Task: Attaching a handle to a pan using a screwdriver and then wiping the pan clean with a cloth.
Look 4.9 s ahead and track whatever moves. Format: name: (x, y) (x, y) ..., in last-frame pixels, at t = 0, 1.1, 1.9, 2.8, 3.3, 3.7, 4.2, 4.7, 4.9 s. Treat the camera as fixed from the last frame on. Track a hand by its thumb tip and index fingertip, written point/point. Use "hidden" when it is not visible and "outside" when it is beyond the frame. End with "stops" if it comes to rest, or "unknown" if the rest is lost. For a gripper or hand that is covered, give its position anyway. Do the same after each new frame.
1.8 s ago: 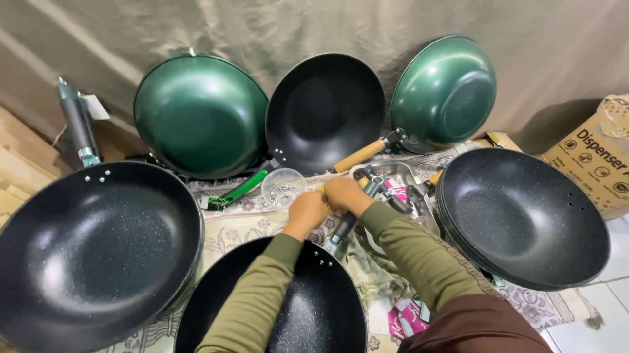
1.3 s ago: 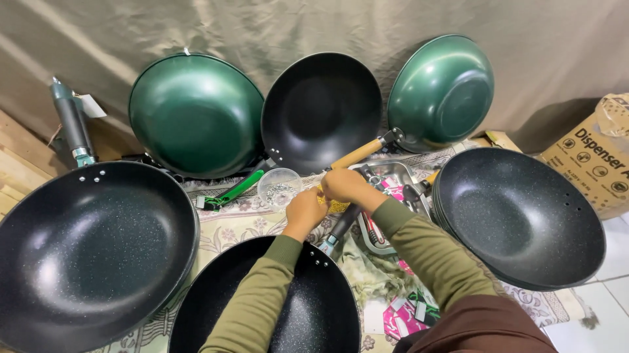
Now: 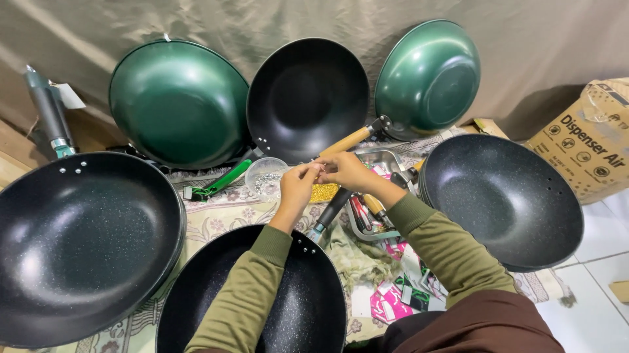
green and black paper tag: hidden hidden hidden hidden (408, 250) (410, 243) (394, 224) (335, 204) (315, 206)
left hand: (320, 167)/(322, 166) (385, 217)/(377, 221) (410, 263)/(406, 259) (413, 272)/(399, 266) (411, 264)/(399, 253) (412, 250)/(406, 237) (397, 234)/(387, 229) (310, 209)/(316, 211) (277, 204)/(294, 213)
right hand: (312, 184)/(308, 166) (379, 229)/(365, 208) (411, 271)/(410, 260) (407, 262)/(408, 257) (415, 261)/(416, 248) (411, 244)/(415, 236) (392, 219)/(395, 217) (335, 197)/(338, 197) (303, 216)/(306, 218)

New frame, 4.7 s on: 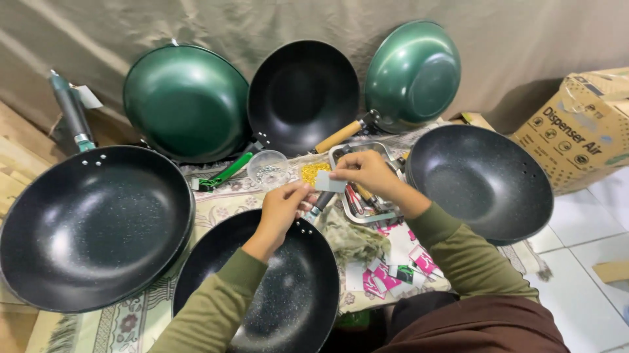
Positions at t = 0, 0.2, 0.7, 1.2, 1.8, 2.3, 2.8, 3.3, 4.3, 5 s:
green and black paper tag: (329, 181) (312, 183) (265, 186) (250, 189) (293, 202) (374, 230) hidden hidden hidden hidden
pink and white paper tag: hidden hidden hidden hidden hidden hidden hidden hidden (393, 233) (352, 185)
left hand: (308, 187)/(313, 189) (279, 181)/(294, 190) (258, 189)/(255, 186) (261, 193)/(255, 182) (284, 201)/(283, 196) (365, 223)/(367, 221) (395, 245)/(389, 236) (394, 251)/(383, 231) (389, 218)/(390, 218) (341, 178)/(341, 191)
right hand: (329, 175)/(332, 175) (301, 190)/(304, 192) (274, 190)/(271, 187) (257, 189)/(236, 167) (284, 192)/(283, 188) (373, 220)/(373, 214) (409, 241)/(403, 227) (402, 252)/(398, 231) (400, 221)/(397, 214) (365, 184)/(363, 181)

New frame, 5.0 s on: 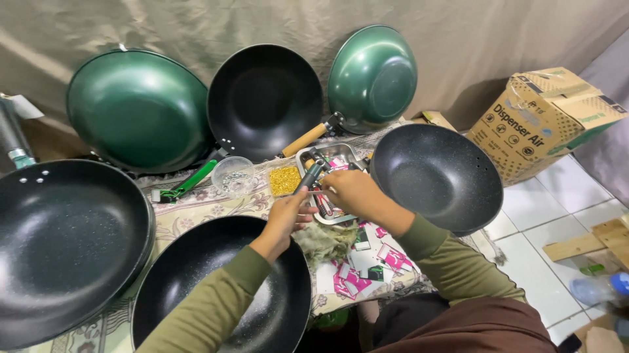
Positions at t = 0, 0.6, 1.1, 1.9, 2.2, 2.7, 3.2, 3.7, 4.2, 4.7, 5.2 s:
pink and white paper tag: (316, 193) (227, 214) (225, 212) (216, 222) (218, 219) (220, 215) (212, 209) (212, 211) (222, 217) (218, 218) (212, 210)
left hand: (305, 187)/(307, 200) (226, 219)/(216, 209) (218, 224)/(210, 205) (209, 216)/(231, 222) (232, 223)/(236, 224) (220, 214)/(219, 215) (217, 217)/(217, 215) (217, 218)/(219, 218) (220, 230)/(218, 215) (219, 227)/(211, 210) (206, 225)/(194, 203)
right hand: (328, 192)/(327, 189) (235, 225)/(239, 222) (213, 204)/(211, 197) (219, 229)/(213, 220) (231, 244)/(227, 237) (235, 231)/(231, 223) (219, 218)/(213, 210) (218, 222)/(211, 215) (219, 212)/(215, 207) (222, 220)/(217, 212) (253, 276)/(241, 270)

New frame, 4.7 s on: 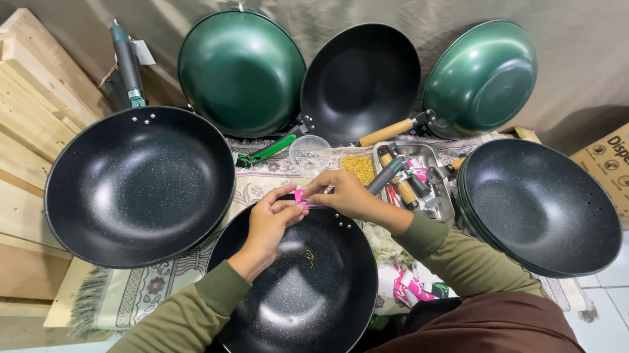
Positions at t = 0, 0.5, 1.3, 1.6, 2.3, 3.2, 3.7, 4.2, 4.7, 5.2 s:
small gold ball chain: (310, 257) (311, 258) hidden hidden hidden hidden hidden hidden (324, 198) hidden
pink and white paper tag: (302, 197) (296, 188) (302, 189) (306, 192) (379, 217) (358, 218) (329, 218) (320, 217) (329, 234) (312, 226)
left hand: (302, 207)/(294, 187) (288, 201)/(280, 177) (293, 200)/(286, 182) (296, 203)/(290, 185) (375, 221)/(369, 204) (362, 225)/(360, 210) (341, 229)/(333, 214) (327, 221)/(326, 217) (328, 230)/(329, 230) (302, 207)/(313, 220)
right hand: (305, 200)/(302, 192) (315, 261)/(305, 253) (318, 268)/(319, 266) (327, 265)/(327, 258) (394, 219)/(395, 214) (365, 217)/(364, 213) (325, 216)/(325, 209) (314, 211)/(314, 206) (315, 195)/(317, 193) (307, 211)/(307, 207)

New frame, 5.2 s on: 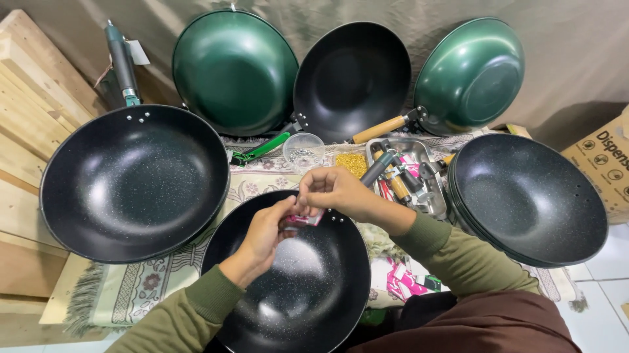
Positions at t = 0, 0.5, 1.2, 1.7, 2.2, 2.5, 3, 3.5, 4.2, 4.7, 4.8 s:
pink and white paper tag: (303, 218) (287, 200) (284, 203) (293, 202) (295, 202) (291, 200) (294, 191) stops
left hand: (292, 200)/(304, 212) (292, 199)/(290, 200) (292, 202)/(289, 198) (291, 208)/(290, 193) (293, 211)/(284, 188) (294, 212)/(281, 182) (298, 212)/(287, 183) (295, 207)/(290, 182) (287, 202)/(279, 181) (289, 205)/(279, 182) (290, 206)/(280, 183)
right hand: (297, 202)/(297, 199) (298, 208)/(299, 202) (298, 200)/(299, 196) (307, 182)/(306, 178) (300, 197)/(297, 193) (293, 198)/(289, 192) (297, 199)/(292, 195) (297, 200)/(297, 199) (298, 200)/(300, 201) (294, 202)/(302, 206) (294, 202)/(302, 207)

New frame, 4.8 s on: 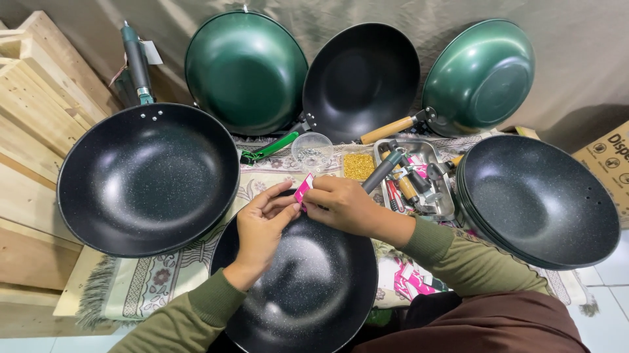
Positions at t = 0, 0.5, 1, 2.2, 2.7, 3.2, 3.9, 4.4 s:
small gold ball chain: hidden hidden hidden hidden hidden (302, 210) (301, 211) (299, 224)
pink and white paper tag: (304, 189) (300, 190) (292, 188) (290, 189) (297, 196) stops
left hand: (299, 205)/(289, 182) (303, 206)/(291, 183) (303, 203)/(295, 197) (296, 197)/(295, 197) (297, 200)/(297, 199) (297, 204)/(293, 204) (296, 202)/(292, 206) (288, 198)/(288, 204)
right hand: (303, 201)/(311, 205) (304, 200)/(306, 202) (303, 204)/(301, 200) stops

